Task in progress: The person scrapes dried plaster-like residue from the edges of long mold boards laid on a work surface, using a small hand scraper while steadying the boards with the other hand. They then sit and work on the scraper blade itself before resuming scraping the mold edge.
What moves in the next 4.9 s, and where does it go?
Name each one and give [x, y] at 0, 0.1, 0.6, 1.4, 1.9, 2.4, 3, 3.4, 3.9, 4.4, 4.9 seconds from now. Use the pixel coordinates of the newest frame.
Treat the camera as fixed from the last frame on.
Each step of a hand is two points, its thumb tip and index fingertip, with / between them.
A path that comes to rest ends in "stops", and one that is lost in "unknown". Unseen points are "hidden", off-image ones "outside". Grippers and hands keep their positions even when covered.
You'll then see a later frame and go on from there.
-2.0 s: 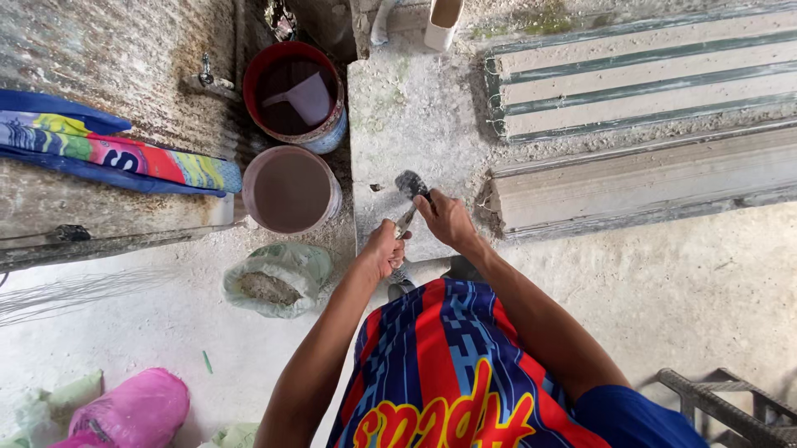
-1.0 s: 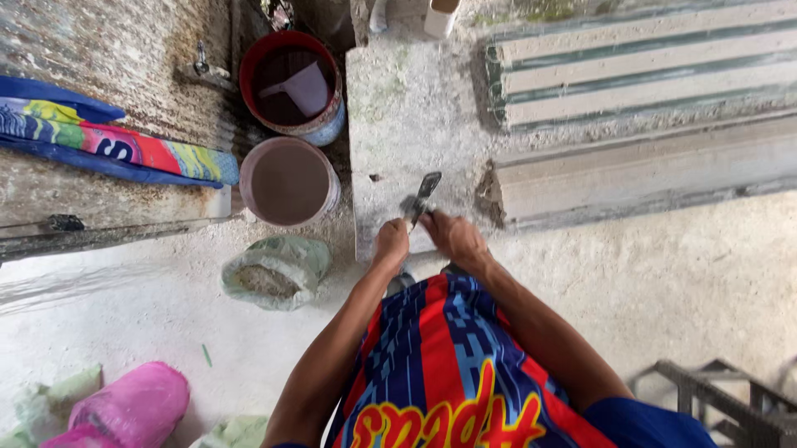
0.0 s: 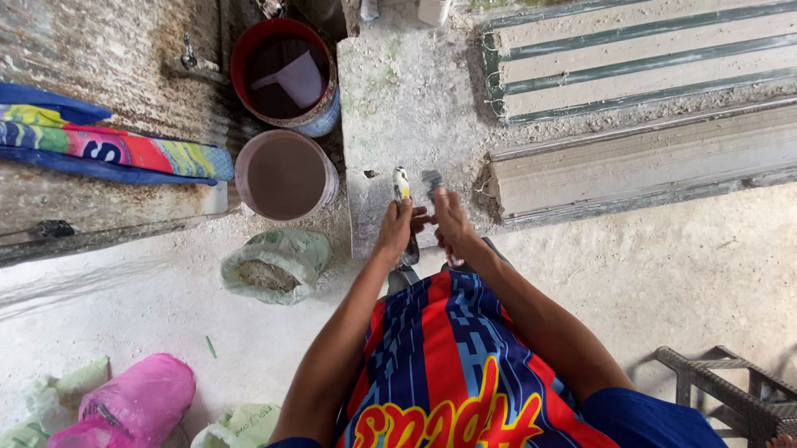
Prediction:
scraper with yellow and black handle: [405, 212] [402, 214] [403, 232] [406, 224] [407, 225] [408, 232] [411, 221] [409, 220] [407, 227] [411, 221] [412, 216]
scraper with reddish wooden handle: [440, 203] [440, 199] [421, 205] [429, 199] [436, 198] [422, 213] [434, 207] [440, 201] [426, 208] [437, 201] [439, 199]
left hand: [408, 200]/[415, 206] [406, 206]/[409, 216] [409, 226]/[409, 244] [411, 223]/[405, 237] [413, 221]/[402, 225] [406, 235]/[396, 229] [407, 238]/[400, 225] [407, 246]/[395, 222] [408, 236]/[398, 243] [415, 232]/[404, 234] [408, 234]/[405, 226]
right hand: [439, 195]/[438, 201] [435, 195]/[439, 199] [415, 201]/[429, 211] [424, 195]/[438, 207] [426, 197]/[439, 205] [413, 214]/[433, 220] [425, 204]/[441, 211] [430, 201]/[446, 207] [422, 209]/[432, 223] [433, 196]/[447, 207] [426, 198]/[444, 201]

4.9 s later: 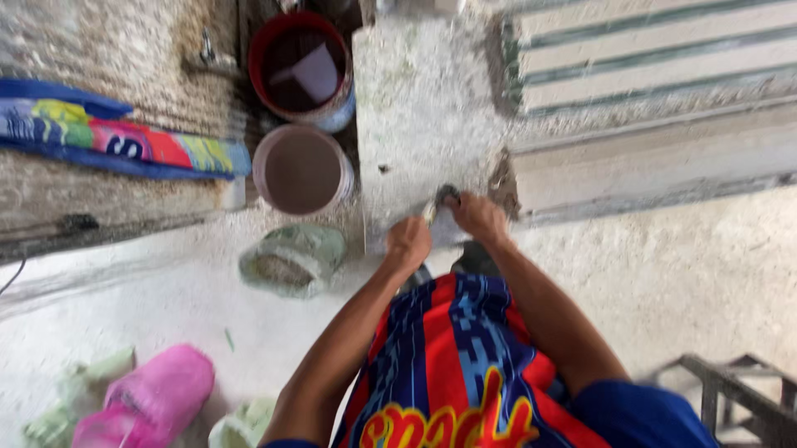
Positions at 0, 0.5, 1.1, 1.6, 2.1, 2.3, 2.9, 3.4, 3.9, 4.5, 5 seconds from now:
scraper with yellow and black handle: [426, 218] [422, 235] [424, 229] [419, 233] [427, 226] [418, 231] [423, 233] [427, 230] [420, 237] [424, 229] [423, 227]
scraper with reddish wooden handle: [453, 200] [443, 209] [446, 197] [432, 218] [448, 207] [432, 221] [439, 218] [451, 210] [436, 221] [439, 213] [443, 214]
left hand: [421, 236]/[419, 228] [431, 245]/[433, 247] [421, 248]/[417, 239] [418, 247]/[415, 234] [418, 250]/[410, 235] [419, 244]/[414, 235] [423, 247]/[413, 233] [420, 262]/[408, 237] [415, 257]/[408, 245] [417, 250]/[411, 238] [419, 246]/[418, 242]
right hand: [440, 199]/[458, 202] [432, 207]/[453, 215] [441, 197]/[456, 210] [424, 219]/[444, 226] [441, 208]/[455, 221] [425, 226]/[444, 236] [431, 220]/[448, 225] [442, 210]/[457, 217] [433, 220]/[449, 226] [434, 218]/[449, 229] [438, 215]/[456, 222]

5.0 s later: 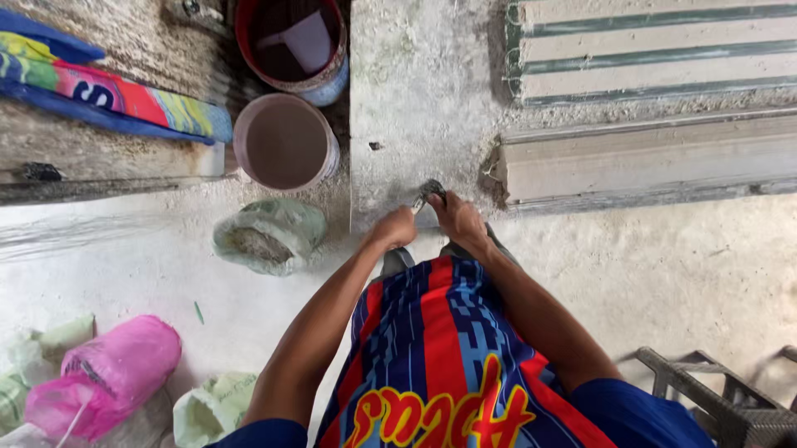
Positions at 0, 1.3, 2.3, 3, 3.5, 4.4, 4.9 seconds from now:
scraper with yellow and black handle: [416, 208] [394, 222] [403, 215] [405, 207] [405, 216] [414, 202] [412, 203]
scraper with reddish wooden handle: [438, 195] [412, 192] [417, 195] [445, 241] [419, 197] [436, 218] [423, 226]
left hand: [411, 226]/[410, 222] [400, 218]/[403, 227] [406, 227]/[408, 228] [401, 229]/[398, 236] [407, 228]/[406, 239] [410, 229]/[409, 235] [401, 224]/[403, 225]
right hand: [434, 196]/[449, 204] [406, 194]/[415, 208] [410, 195]/[417, 214] [405, 203]/[418, 228] [411, 204]/[426, 207] [429, 219]/[431, 207] [417, 220]/[420, 216]

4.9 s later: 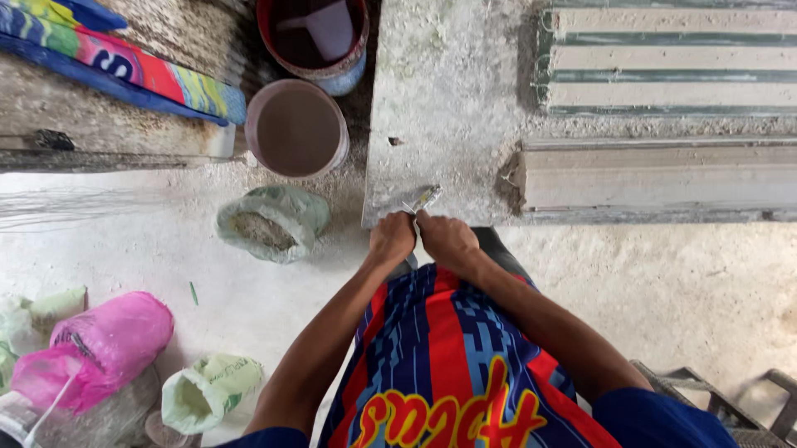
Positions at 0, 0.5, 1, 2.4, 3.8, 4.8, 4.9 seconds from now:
scraper with yellow and black handle: [420, 203] [416, 198] [404, 200] [437, 150] [509, 185] [537, 239] [562, 231]
scraper with reddish wooden handle: [430, 228] [424, 213] [423, 190] [531, 173] hidden hidden hidden
left hand: [407, 224]/[408, 224] [396, 223]/[391, 217] [395, 226]/[384, 214] [456, 155]/[450, 158] [502, 186]/[503, 209] [510, 245]/[504, 237] [520, 244]/[511, 238]
right hand: [424, 222]/[428, 217] [419, 219]/[426, 217] [424, 200]/[429, 197] [481, 170]/[477, 181] [531, 167]/[522, 163] [554, 249]/[551, 232] [564, 240]/[559, 221]

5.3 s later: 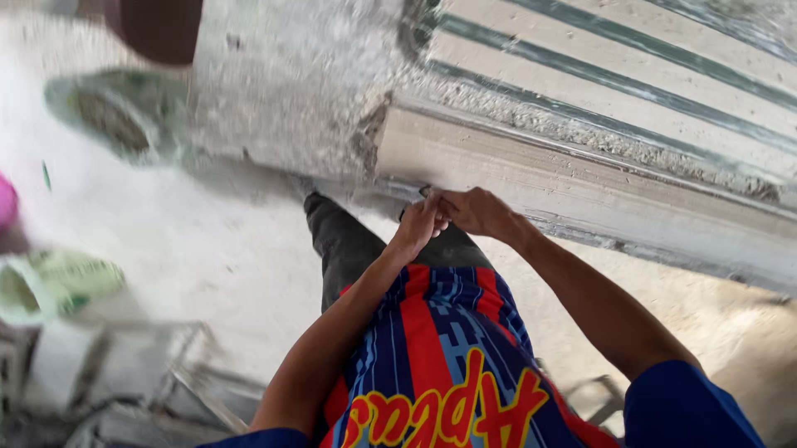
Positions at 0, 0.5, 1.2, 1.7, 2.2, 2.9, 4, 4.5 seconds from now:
scraper with yellow and black handle: [431, 195] [419, 170] [430, 162] [447, 169] [408, 168] [405, 143] [387, 122] [337, 114]
left hand: [434, 191]/[443, 218] [415, 164]/[435, 183] [428, 158]/[439, 177] [453, 171]/[450, 174] [395, 161]/[409, 173] [398, 139]/[412, 154] [395, 121]/[402, 145] [318, 115]/[326, 130]
right hand: [440, 208]/[437, 202] [426, 178]/[422, 167] [430, 172]/[424, 158] [447, 181]/[439, 161] [410, 175]/[404, 160] [404, 154]/[408, 144] [401, 136]/[412, 131] [348, 124]/[355, 116]

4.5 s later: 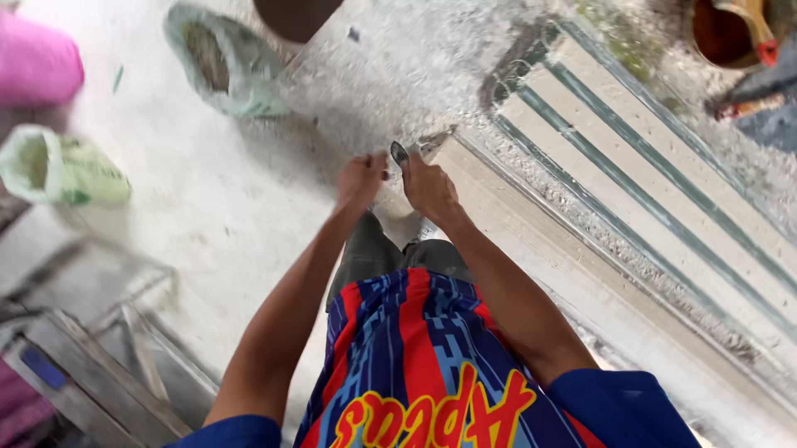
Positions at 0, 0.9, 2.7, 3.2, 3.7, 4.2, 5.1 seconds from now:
scraper with yellow and black handle: [401, 158] [371, 260] [434, 136] [381, 160] [352, 143] [349, 139] [374, 226]
left hand: [385, 153]/[384, 167] [317, 166]/[314, 160] [327, 84]/[349, 102] outside outside outside [356, 80]/[363, 74]
right hand: [407, 170]/[414, 166] [349, 263]/[361, 259] [424, 136]/[434, 130] [367, 149]/[379, 163] [342, 133]/[357, 151] [340, 129]/[353, 147] [367, 226]/[373, 231]

